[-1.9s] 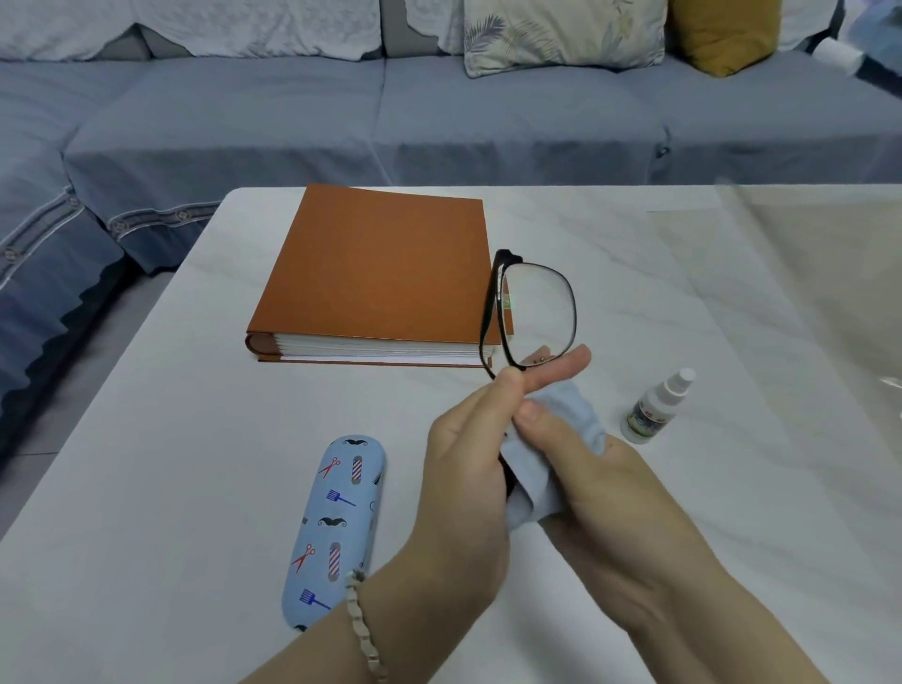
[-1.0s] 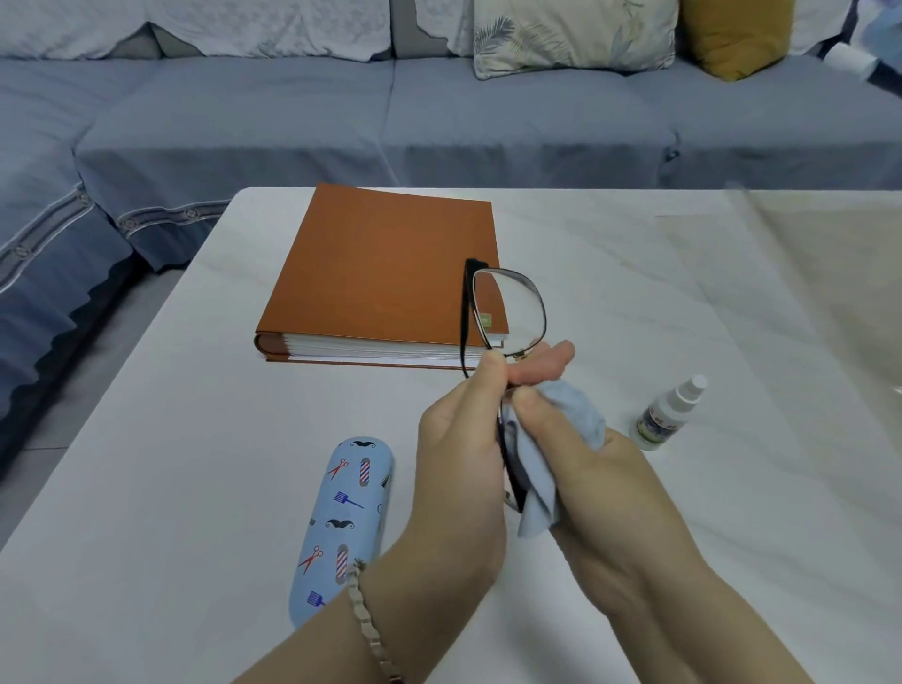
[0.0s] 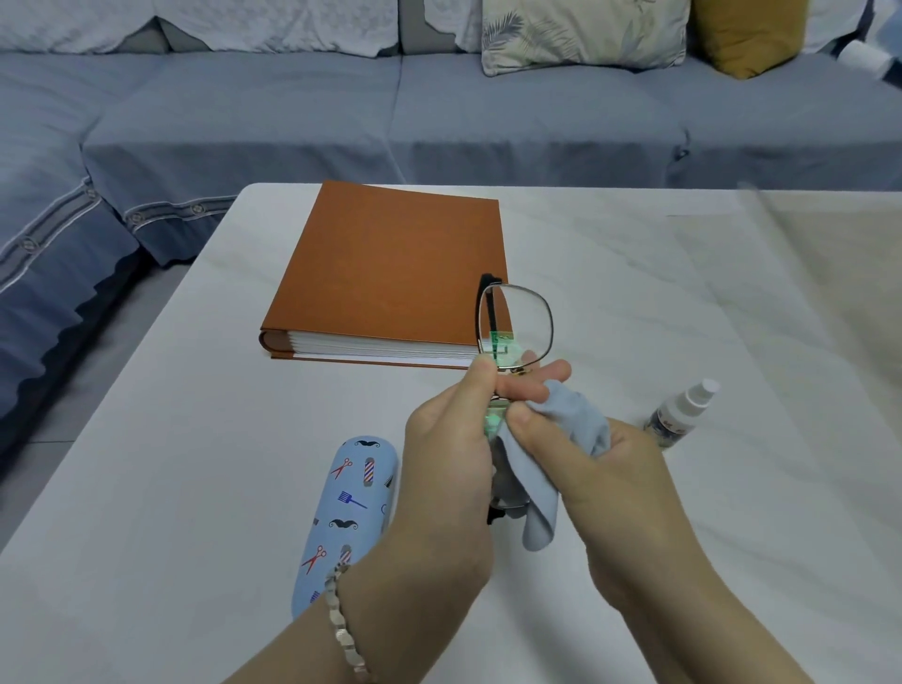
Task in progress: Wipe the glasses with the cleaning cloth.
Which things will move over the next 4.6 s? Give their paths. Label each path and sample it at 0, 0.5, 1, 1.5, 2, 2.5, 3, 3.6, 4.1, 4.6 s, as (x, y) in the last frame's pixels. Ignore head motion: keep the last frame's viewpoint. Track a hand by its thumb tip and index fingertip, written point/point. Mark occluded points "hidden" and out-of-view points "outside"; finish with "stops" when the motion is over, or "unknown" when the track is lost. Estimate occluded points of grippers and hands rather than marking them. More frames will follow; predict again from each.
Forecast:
black-framed glasses: (507, 384) (495, 377) (500, 385) (488, 359) (509, 356) (503, 360) (513, 381) (509, 378) (497, 378) (479, 352)
light blue cleaning cloth: (552, 446) (539, 464) (528, 440) (552, 446) (571, 436) (571, 443) (577, 436) (529, 434) (536, 433) (553, 434)
left hand: (486, 352)/(564, 386) (479, 349)/(549, 378) (482, 355)/(554, 372) (471, 335)/(540, 335) (486, 331)/(551, 360) (496, 345)/(556, 349) (502, 350)/(566, 368) (509, 360)/(559, 375) (489, 358)/(561, 365) (461, 328)/(548, 339)
right hand: (503, 408)/(500, 438) (487, 451)/(491, 470) (496, 404)/(496, 449) (522, 410)/(510, 488) (508, 417)/(519, 450) (511, 432)/(506, 481) (633, 376)/(552, 423) (493, 396)/(483, 421) (507, 392)/(498, 416) (520, 403)/(491, 448)

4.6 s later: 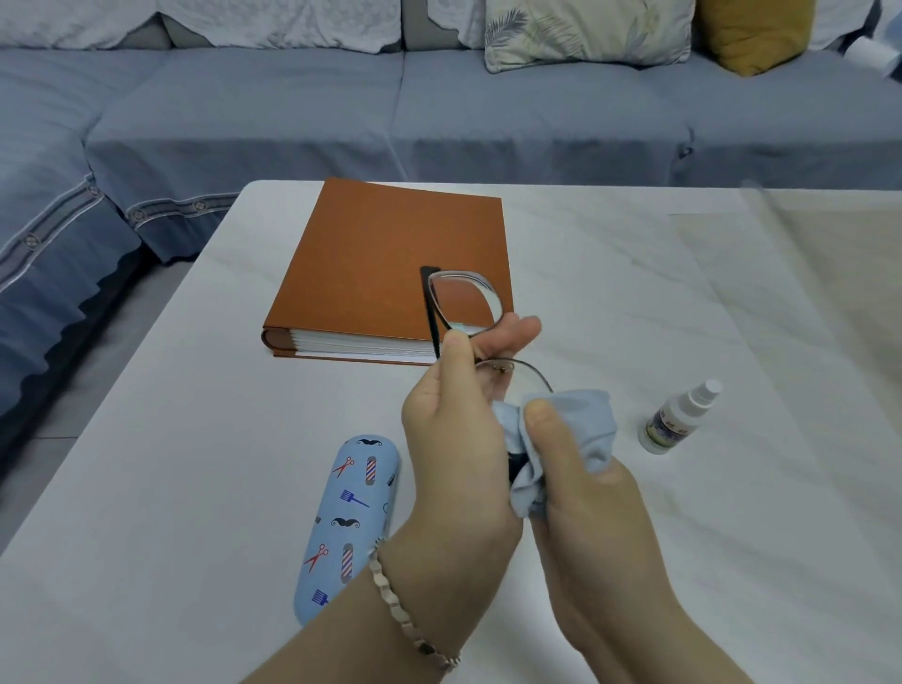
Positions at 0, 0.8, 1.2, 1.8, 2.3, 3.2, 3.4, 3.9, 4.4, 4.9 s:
black-framed glasses: (482, 353) (460, 360) (406, 320) (469, 424) (427, 370) (414, 400) (433, 411) (453, 415) (453, 397) (464, 441)
light blue cleaning cloth: (558, 437) (559, 489) (608, 446) (540, 367) (540, 442) (524, 482) stops
left hand: (465, 328)/(552, 340) (451, 341)/(461, 332) (405, 295)/(415, 322) (481, 373)/(489, 433) (426, 325)/(431, 372) (415, 375)/(437, 410) (438, 377)/(458, 418) (455, 377)/(472, 423) (451, 367)/(478, 401) (466, 411)/(463, 441)
right hand: (523, 404)/(494, 449) (523, 475)/(507, 469) (612, 448)/(589, 442) (526, 369)/(514, 366) (544, 399)/(526, 457) (544, 410)/(554, 360) (477, 388)/(465, 346) (519, 412)/(514, 332) (515, 416)/(498, 386) (532, 404)/(520, 381)

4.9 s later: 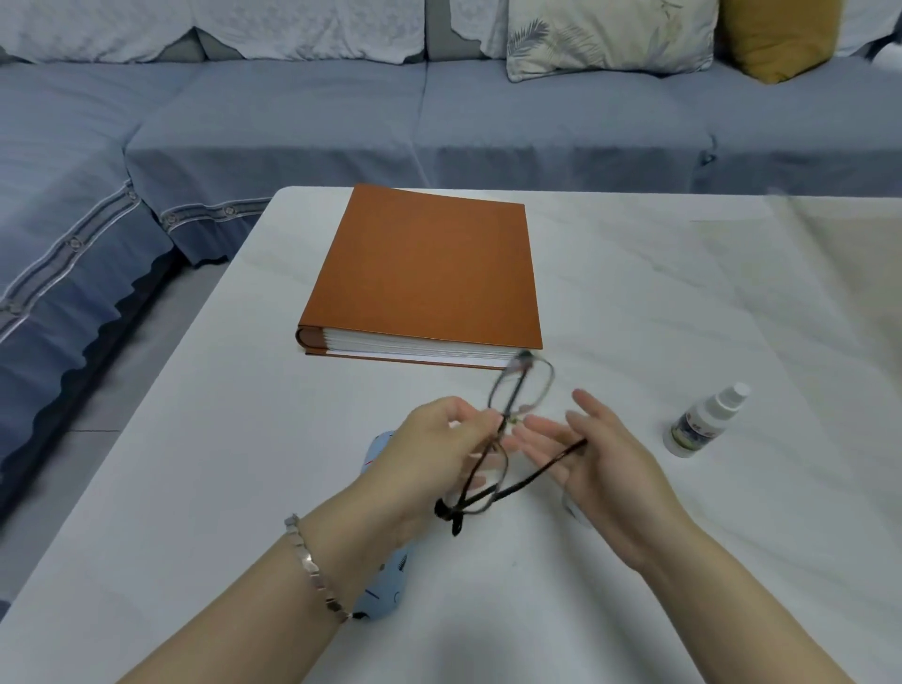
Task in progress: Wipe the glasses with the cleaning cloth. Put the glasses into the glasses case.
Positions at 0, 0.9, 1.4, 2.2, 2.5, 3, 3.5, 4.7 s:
black-framed glasses: (499, 434) (320, 453) (310, 453) (310, 453) (310, 453) (310, 453) (310, 453) (346, 412)
blue patterned glasses case: (386, 533) (371, 524) (414, 473) (461, 454) (454, 472) (469, 475) (429, 470) (417, 478)
left hand: (500, 407)/(498, 435) (314, 435)/(299, 442) (411, 424)/(438, 427) (436, 416)/(479, 453) (461, 432)/(473, 427) (431, 435)/(456, 449) (406, 443)/(396, 411) (351, 396)/(345, 421)
right hand: (562, 402)/(549, 380) (346, 482)/(411, 425) (399, 455)/(417, 410) (478, 497)/(466, 418) (445, 465)/(453, 445) (506, 431)/(530, 493) (472, 429)/(488, 452) (465, 454)/(480, 481)

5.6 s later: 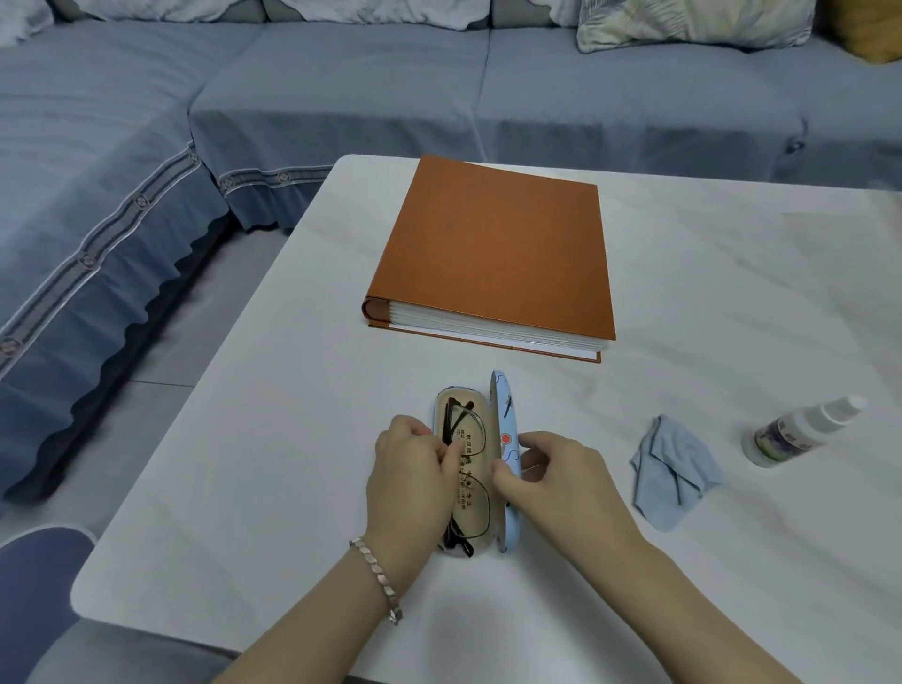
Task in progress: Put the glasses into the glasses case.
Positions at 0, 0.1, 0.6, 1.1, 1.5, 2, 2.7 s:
black-framed glasses: (464, 470) (464, 469) (463, 467) (474, 447) (483, 456) hidden hidden
blue patterned glasses case: (482, 467) (484, 466) (479, 465) (499, 444) (503, 459) (510, 468) (498, 400)
left hand: (463, 433)/(452, 458) (475, 451)/(458, 462) (472, 449)/(466, 465) (422, 388)/(488, 403) (446, 395)/(519, 418) (493, 417)/(478, 361) (486, 428)/(483, 369)
right hand: (496, 451)/(499, 456) (498, 453)/(501, 456) (489, 455)/(497, 432) (524, 416)/(510, 367) (520, 436)/(516, 381) (493, 493)/(510, 405) (498, 422)/(508, 353)

